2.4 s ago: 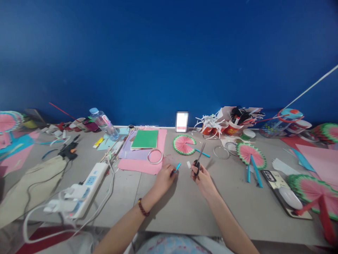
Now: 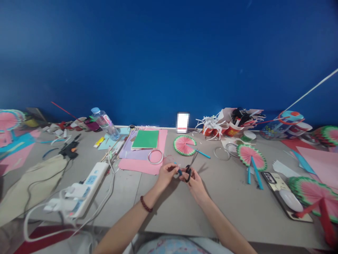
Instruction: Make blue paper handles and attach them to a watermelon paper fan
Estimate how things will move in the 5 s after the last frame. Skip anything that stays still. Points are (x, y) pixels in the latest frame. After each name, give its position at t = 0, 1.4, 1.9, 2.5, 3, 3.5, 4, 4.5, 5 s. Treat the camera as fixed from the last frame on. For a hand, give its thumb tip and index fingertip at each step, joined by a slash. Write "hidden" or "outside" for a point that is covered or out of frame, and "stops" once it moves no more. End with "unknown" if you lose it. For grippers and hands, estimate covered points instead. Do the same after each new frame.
black-handled scissors: (190, 168) (191, 169) (183, 173) (181, 174) (181, 174) (181, 174) (181, 174) (181, 175) (181, 177)
small white tape piece: (179, 167) (181, 169) (175, 156) (176, 155) (176, 156) (174, 158) (173, 157) (173, 155) (174, 158)
left hand: (181, 168)/(179, 168) (182, 171)/(180, 170) (175, 158)/(174, 157) (176, 157)/(172, 152) (175, 159)/(173, 154) (174, 158)/(172, 157) (173, 158)/(171, 157) (172, 159)/(167, 150) (173, 162)/(170, 150)
right hand: (184, 173)/(185, 169) (184, 172)/(188, 171) (179, 175)/(180, 175) (177, 177)/(179, 177) stops

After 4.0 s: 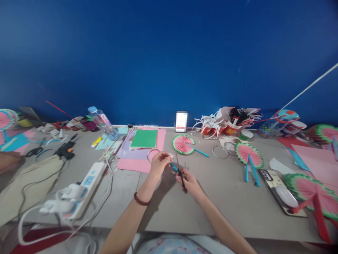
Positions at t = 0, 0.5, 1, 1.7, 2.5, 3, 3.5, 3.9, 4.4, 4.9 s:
left hand: (172, 157)/(169, 156) (171, 158)/(166, 149) (172, 161)/(169, 149) (172, 163)/(171, 149) (171, 163)/(170, 149) (171, 163)/(170, 149) (171, 162)/(170, 149) stops

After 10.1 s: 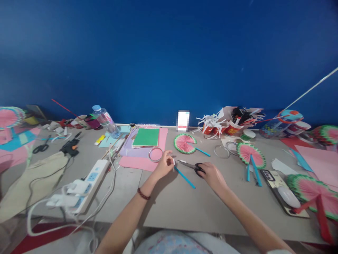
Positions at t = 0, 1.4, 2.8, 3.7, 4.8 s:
blue paper handle: (185, 178) (182, 167) (180, 177) (189, 178) (184, 168)
small white tape piece: (174, 161) (170, 150) (169, 149) (179, 160) (180, 162)
left hand: (174, 165)/(173, 153) (173, 157)/(164, 142) (174, 158)/(167, 144) (179, 161)/(178, 154) (181, 162)/(179, 161)
right hand: (199, 171)/(197, 170) (183, 169)/(184, 171) (179, 170)/(178, 170) (183, 165)/(183, 166) (182, 167)/(183, 169)

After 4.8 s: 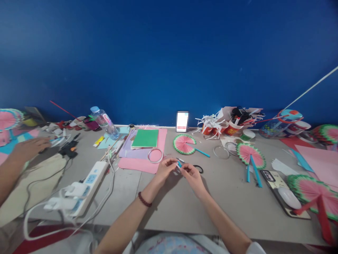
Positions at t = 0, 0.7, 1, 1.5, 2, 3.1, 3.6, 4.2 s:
blue paper handle: (183, 169) (181, 166) (182, 166) (182, 166) (182, 166) (189, 180) (188, 178) (175, 183)
right hand: (181, 168)/(182, 171) (184, 166)/(183, 169) (183, 165)/(183, 168) (183, 166)/(184, 169) (183, 165)/(184, 169) (182, 166)/(182, 169) (181, 169)/(180, 170) (188, 164)/(186, 165)

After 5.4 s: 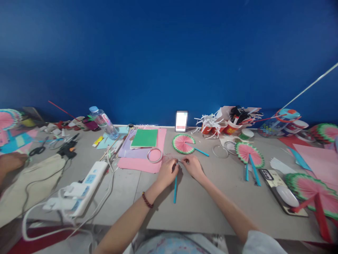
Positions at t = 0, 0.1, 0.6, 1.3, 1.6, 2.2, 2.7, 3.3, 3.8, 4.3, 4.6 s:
blue paper handle: (175, 186) (175, 186) (175, 186) (180, 167) (182, 166) (187, 167) (181, 164) stops
left hand: (178, 165)/(180, 165) (178, 165)/(180, 165) (177, 165)/(180, 164) (175, 158)/(175, 162) (180, 163)/(180, 163) (178, 161)/(179, 164) (178, 161)/(180, 164) (179, 161)/(180, 165) (181, 163)/(181, 165) (180, 163)/(180, 166) (179, 161)/(178, 164)
right hand: (182, 161)/(181, 163) (182, 160)/(181, 163) (185, 157)/(184, 159) (181, 164)/(182, 156) (183, 163)/(184, 156) (183, 164)/(182, 166) (184, 164)/(184, 167) stops

